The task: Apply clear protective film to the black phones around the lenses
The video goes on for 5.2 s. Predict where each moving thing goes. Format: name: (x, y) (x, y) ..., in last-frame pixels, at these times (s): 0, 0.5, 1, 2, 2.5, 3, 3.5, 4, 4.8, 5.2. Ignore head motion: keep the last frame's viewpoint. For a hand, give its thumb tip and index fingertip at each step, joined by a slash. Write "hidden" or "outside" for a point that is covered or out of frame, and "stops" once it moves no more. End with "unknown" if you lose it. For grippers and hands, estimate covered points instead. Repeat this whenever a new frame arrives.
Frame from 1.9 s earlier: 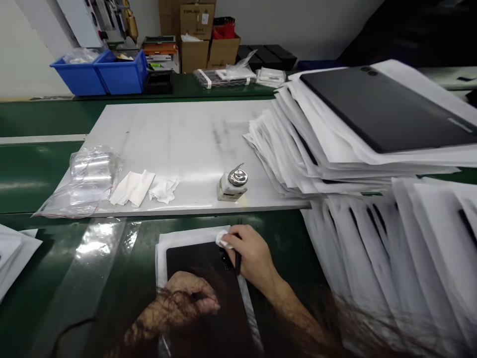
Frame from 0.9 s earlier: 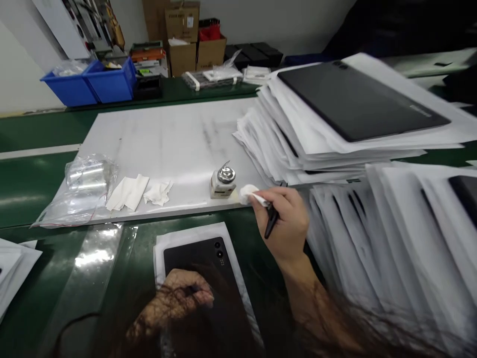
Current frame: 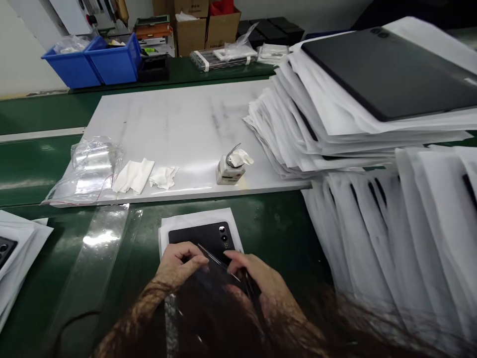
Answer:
black tweezers: (250, 286) (266, 274) (259, 260) (266, 274) (255, 236) (256, 238) (262, 247) (262, 261) (261, 247) (261, 248)
right hand: (227, 277)/(220, 253) (235, 258)/(233, 267) (224, 253)/(235, 263) (227, 263)/(236, 276) (236, 226)/(245, 236) (233, 227)/(243, 237) (241, 240)/(249, 247) (233, 257)/(244, 266) (236, 235)/(245, 246) (235, 235)/(243, 245)

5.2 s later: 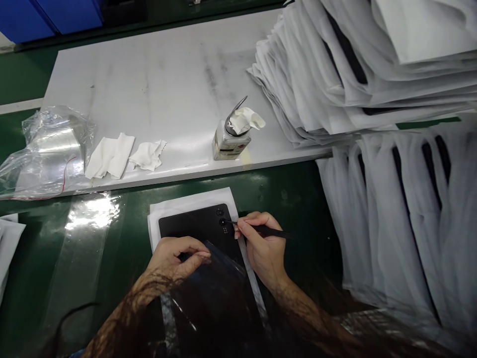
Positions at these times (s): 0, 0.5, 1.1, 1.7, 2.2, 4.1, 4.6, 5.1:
black tweezers: (265, 230) (268, 249) (247, 237) (238, 214) (229, 202) (260, 142) (253, 131) (268, 151)
clear protective film sheet: (207, 288) (208, 288) (207, 288) (206, 291) (205, 284) hidden hidden (195, 283)
right hand: (235, 217)/(244, 227) (244, 222)/(236, 223) (234, 216)/(215, 217) (231, 198)/(213, 193) (224, 190)/(219, 193) (237, 129)/(236, 125) (234, 116)/(232, 122) (239, 134)/(233, 137)

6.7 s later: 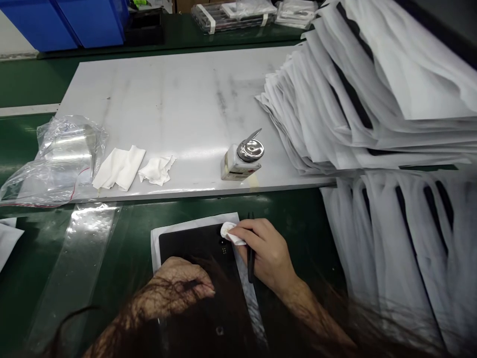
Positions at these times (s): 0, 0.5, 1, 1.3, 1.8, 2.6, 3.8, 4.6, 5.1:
crumpled white cleaning wipe: (231, 234) (236, 226) (247, 216) (264, 145) (256, 146) stops
black tweezers: (250, 257) (256, 251) (268, 244) (287, 169) (274, 266) (273, 280) (258, 241) (272, 275) (281, 288)
clear protective film sheet: hidden hidden (198, 322) (193, 309) (198, 313) (202, 316) (202, 309) stops
right hand: (236, 232)/(222, 233) (239, 226)/(227, 228) (250, 213)/(240, 215) (258, 141)/(253, 147) (279, 257)/(241, 251) (237, 278)/(248, 283) (230, 228)/(242, 238) (246, 281)/(255, 284) (248, 289)/(262, 299)

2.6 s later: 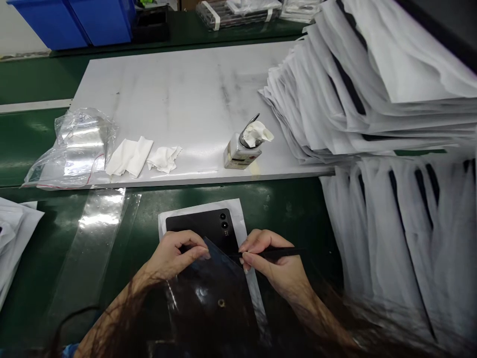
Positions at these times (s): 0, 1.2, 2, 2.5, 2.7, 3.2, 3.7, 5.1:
black tweezers: (272, 253) (260, 225) (272, 251) (279, 260) (280, 246) (263, 233) (262, 234) (247, 231)
right hand: (240, 251)/(249, 258) (233, 213)/(244, 223) (247, 256)/(256, 261) (250, 261)/(262, 271) (251, 236)/(263, 247) (236, 222)/(248, 233) (235, 221)/(244, 232) (237, 212)/(223, 204)

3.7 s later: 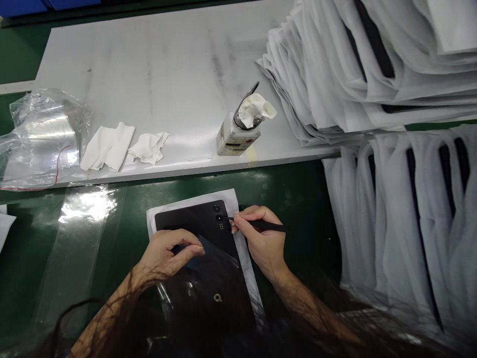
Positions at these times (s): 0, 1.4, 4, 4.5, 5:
black tweezers: (259, 225) (243, 221) hidden (264, 128) (267, 128)
right hand: (230, 213)/(240, 223) (232, 202)/(218, 194) unknown

